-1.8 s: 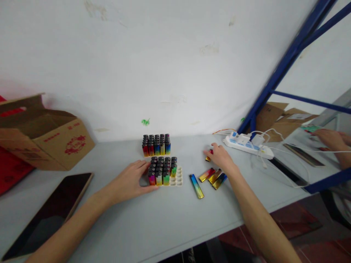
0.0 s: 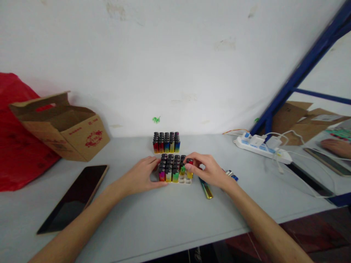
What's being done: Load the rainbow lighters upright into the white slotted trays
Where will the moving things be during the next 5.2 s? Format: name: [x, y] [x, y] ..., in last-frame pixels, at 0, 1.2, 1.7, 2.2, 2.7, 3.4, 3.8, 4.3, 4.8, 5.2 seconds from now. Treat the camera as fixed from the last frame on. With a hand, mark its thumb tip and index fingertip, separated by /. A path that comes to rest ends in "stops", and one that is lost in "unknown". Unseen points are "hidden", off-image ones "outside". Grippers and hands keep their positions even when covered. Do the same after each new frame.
red and gold lighter: [190, 168] [184, 171] stops
dark blue and gold lighter: [233, 177] [233, 177] [233, 177] [233, 177] [232, 181] [206, 152] [192, 151] [194, 152] [195, 151] [189, 166]
right hand: [184, 164]/[185, 165] [181, 172]/[184, 165] [194, 153]/[193, 152] [219, 159]/[221, 162] [224, 181]/[228, 166] [200, 147]/[199, 147] [183, 145]/[190, 157] [184, 148]/[193, 159] [186, 148]/[189, 156] [183, 163]/[184, 165]

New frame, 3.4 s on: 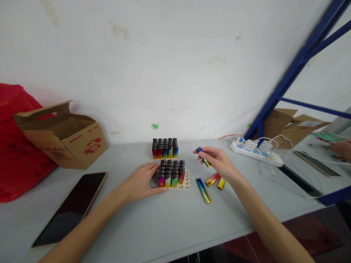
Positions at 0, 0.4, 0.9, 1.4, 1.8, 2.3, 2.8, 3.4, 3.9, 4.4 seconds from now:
dark blue and gold lighter: [203, 157] [191, 156] [193, 158] [192, 157] [187, 171] [182, 180] stops
white and gold lighter: [222, 183] [222, 183] [222, 183] [222, 183] [222, 183] [222, 183] [222, 183] [224, 161] [193, 154] [197, 158]
right hand: [197, 152]/[196, 152] [181, 151]/[189, 162] [183, 154]/[191, 164] [184, 154]/[188, 161] [182, 169]/[183, 170] [179, 181]/[179, 171] [213, 164]/[216, 166] [223, 162]/[219, 160] [187, 149]/[196, 161] [186, 156]/[192, 166]

